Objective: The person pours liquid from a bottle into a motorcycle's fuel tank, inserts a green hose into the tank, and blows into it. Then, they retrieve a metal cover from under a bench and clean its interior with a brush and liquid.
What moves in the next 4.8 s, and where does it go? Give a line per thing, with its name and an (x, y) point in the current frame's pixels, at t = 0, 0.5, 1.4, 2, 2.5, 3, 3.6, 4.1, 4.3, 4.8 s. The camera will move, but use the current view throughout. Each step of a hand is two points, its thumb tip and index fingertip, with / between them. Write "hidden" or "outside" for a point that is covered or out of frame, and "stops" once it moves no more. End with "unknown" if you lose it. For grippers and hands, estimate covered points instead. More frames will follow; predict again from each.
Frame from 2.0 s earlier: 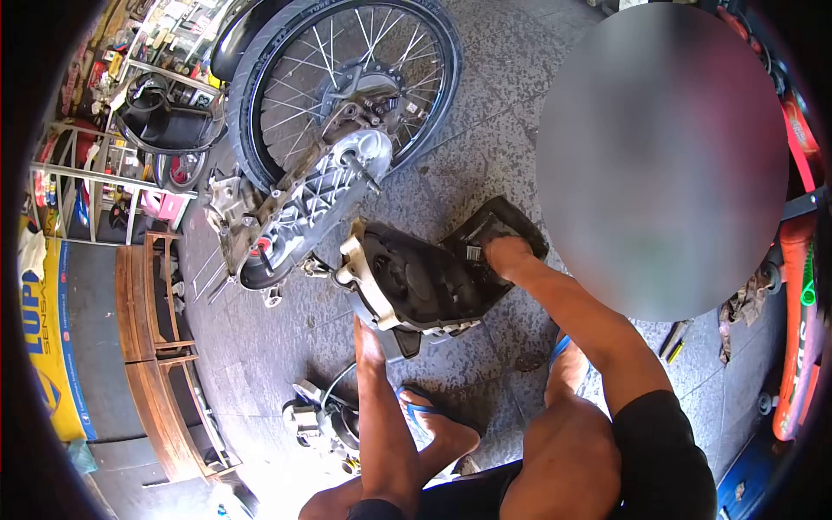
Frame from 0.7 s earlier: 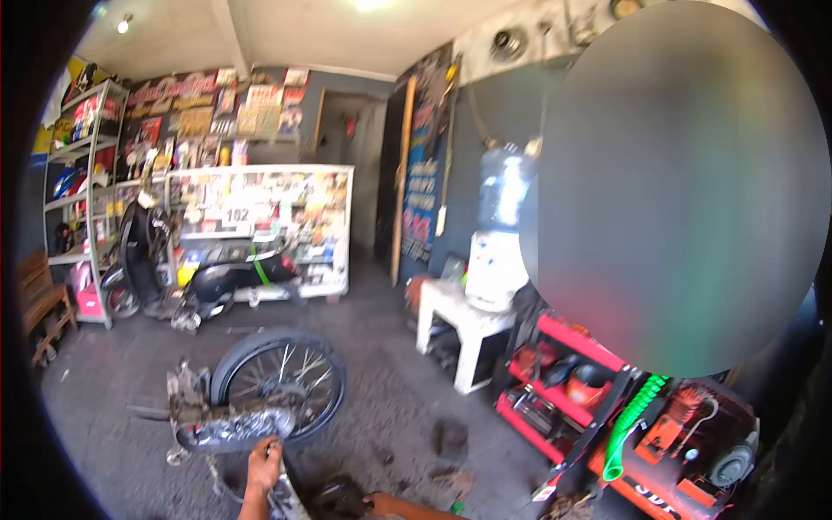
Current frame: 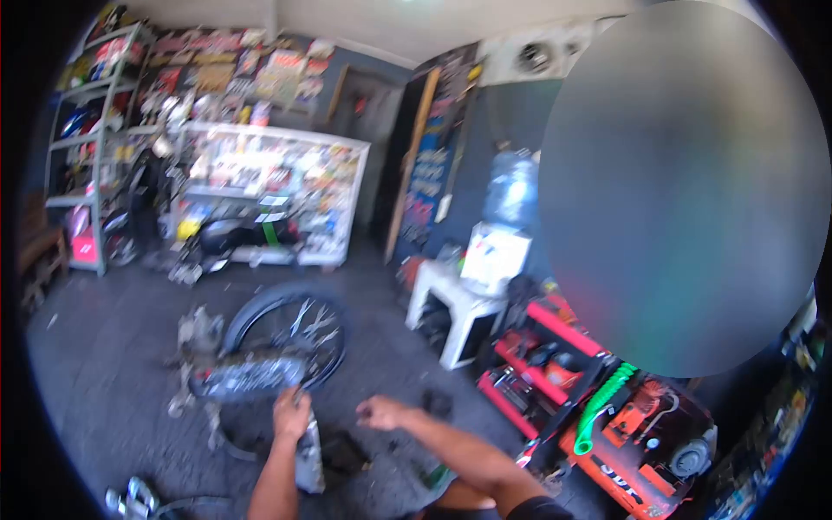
metal engine cover: (309, 455) (293, 446) (300, 443) (311, 441) (307, 451) (310, 444) stops
left hand: (305, 392)/(298, 387) (283, 394)/(277, 388) (292, 394)/(285, 389) (222, 361)/(199, 337) (296, 511)/(241, 404) (311, 484)/(270, 390) (329, 433)/(308, 356) (333, 425)/(313, 354) (336, 421)/(316, 354) (348, 405)/(330, 351)
right hand: (362, 421)/(362, 409) (349, 444)/(351, 440) (429, 366)/(424, 365) (302, 429)/(304, 393) (298, 438)/(296, 401) (304, 432)/(307, 398) (306, 431)/(310, 396) (299, 431)/(303, 396) unknown

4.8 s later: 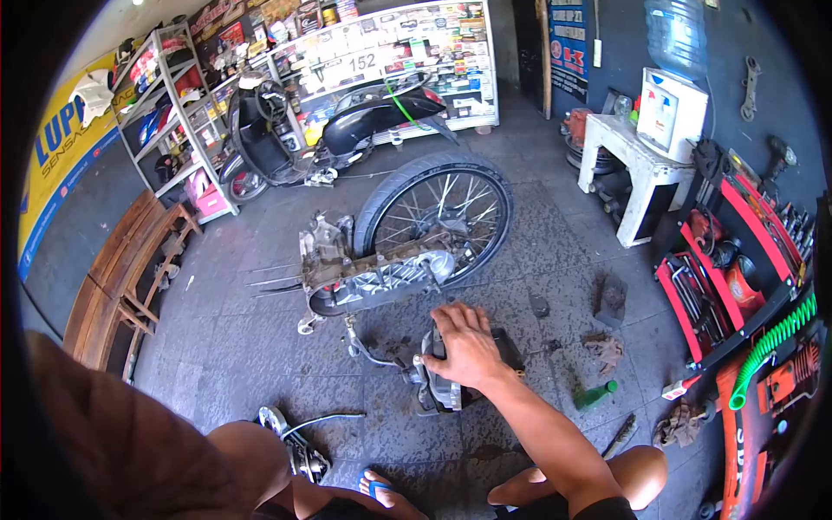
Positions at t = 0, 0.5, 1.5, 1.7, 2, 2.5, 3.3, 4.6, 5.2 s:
metal engine cover: (441, 368) (442, 365) (451, 346) (451, 356) stops
paintbrush with yellow-tipped handle: hidden hidden (481, 370) (486, 363) (496, 351) (488, 337) (485, 373) (484, 347) (482, 350)
right hand: (428, 355)/(440, 308) (448, 333)/(451, 298) (484, 366)/(488, 360) (485, 376)/(490, 370) (497, 355)/(499, 345) (488, 337)/(488, 330) (493, 378)/(492, 371) (485, 345)/(485, 340) (492, 345)/(492, 341)

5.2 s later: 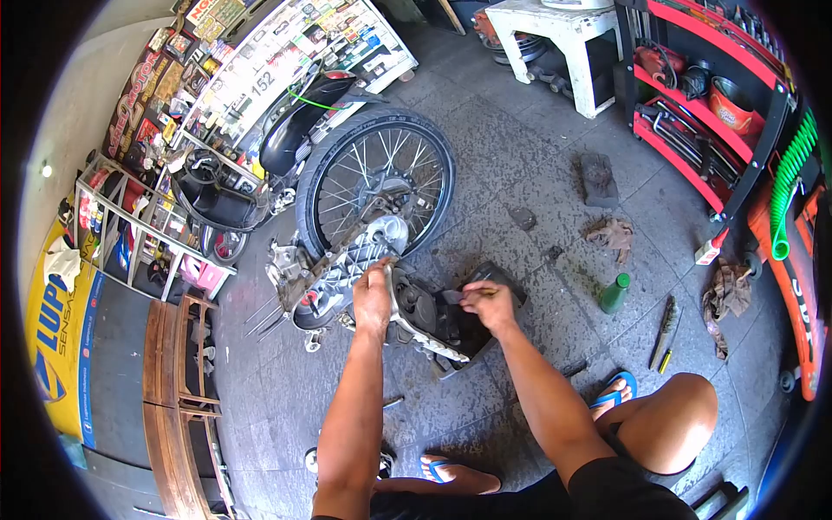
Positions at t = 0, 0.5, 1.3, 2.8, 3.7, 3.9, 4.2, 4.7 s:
paintbrush with yellow-tipped handle: (465, 295) (481, 286) (437, 303) (431, 307) (439, 319) (449, 335) (460, 335) (486, 310)
left hand: (376, 264)/(390, 256) (368, 263)/(386, 256) (377, 255)/(397, 252) (370, 256)/(383, 256) (372, 268)/(383, 264) (372, 266)/(385, 262) (385, 276)/(384, 263) (393, 299)/(369, 292)
right hand: (470, 287)/(469, 283) (483, 275)/(482, 277) (444, 296)/(439, 295) (444, 295)/(438, 293) (442, 323)/(435, 314) (449, 336)/(443, 327) (464, 333)/(459, 327) (496, 318)/(495, 315)

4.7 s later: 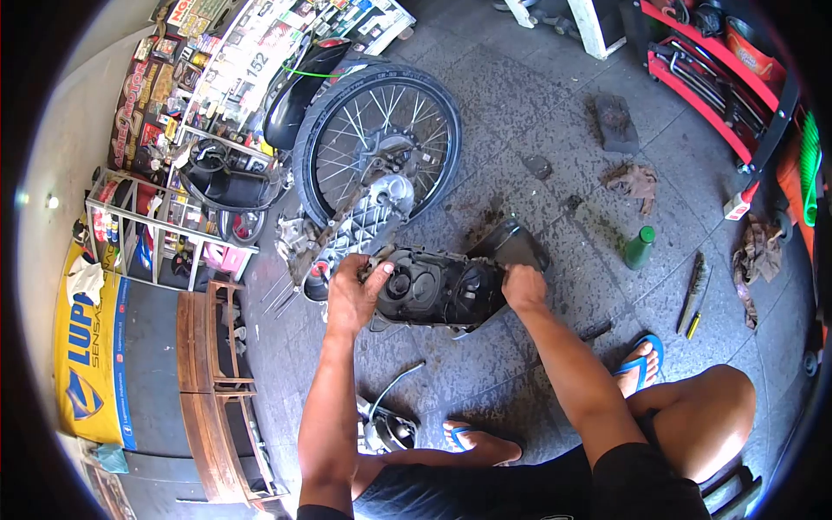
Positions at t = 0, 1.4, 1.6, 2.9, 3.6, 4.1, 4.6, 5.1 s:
paintbrush with yellow-tipped handle: (501, 268) (455, 309) (463, 312) (449, 253) (467, 245) (477, 240) (469, 258) (460, 253)
left hand: (391, 264)/(368, 260) (362, 261)/(368, 255) (361, 263)/(367, 256) (361, 248)/(372, 245) (367, 243)/(372, 235) stops
right hand: (512, 276)/(512, 273) (464, 313)/(459, 305) (463, 316)/(458, 308) (443, 251)/(441, 242) (512, 278)/(515, 277) (472, 234)/(472, 233) (467, 247)/(466, 246) (468, 245)/(465, 243)

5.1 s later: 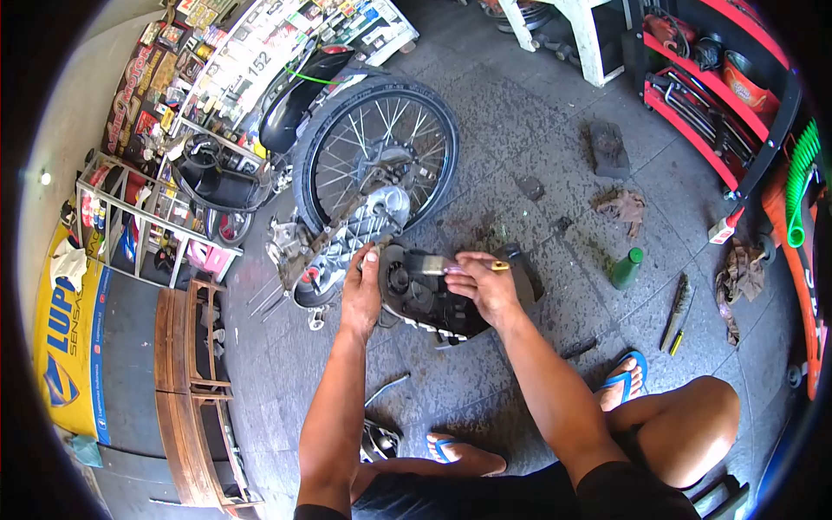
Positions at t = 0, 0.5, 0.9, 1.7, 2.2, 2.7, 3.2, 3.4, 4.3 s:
paintbrush with yellow-tipped handle: (458, 266) (497, 287) (419, 275) (442, 295) (447, 289) (453, 280) (501, 278) (499, 296) (460, 298)
right hand: (465, 259)/(462, 257) (495, 288)/(498, 284) (418, 274)/(414, 264) (450, 290)/(447, 284) (443, 290)/(439, 281) (460, 275)/(458, 270) (498, 279)/(501, 278) (499, 286)/(500, 284) (461, 290)/(460, 285)

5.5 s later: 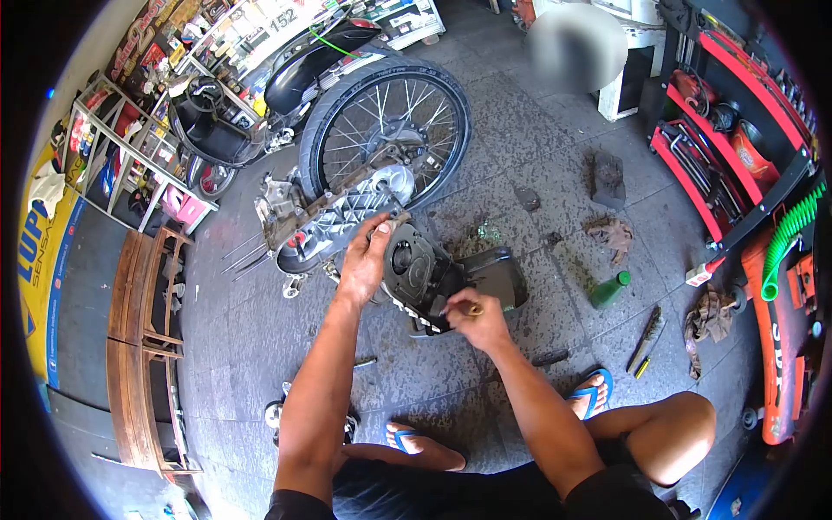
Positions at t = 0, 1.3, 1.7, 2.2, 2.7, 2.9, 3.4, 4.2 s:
paintbrush with yellow-tipped handle: (456, 308) (455, 311) (478, 294) (473, 279) (461, 275) (465, 279) (495, 283) (472, 273)
right hand: (450, 309)/(452, 303) (448, 309)/(448, 304) (471, 289)/(473, 286) (462, 278)/(461, 277) (453, 269)/(454, 265) (459, 271)/(467, 269) (489, 282)/(490, 279) (480, 271)/(474, 263)

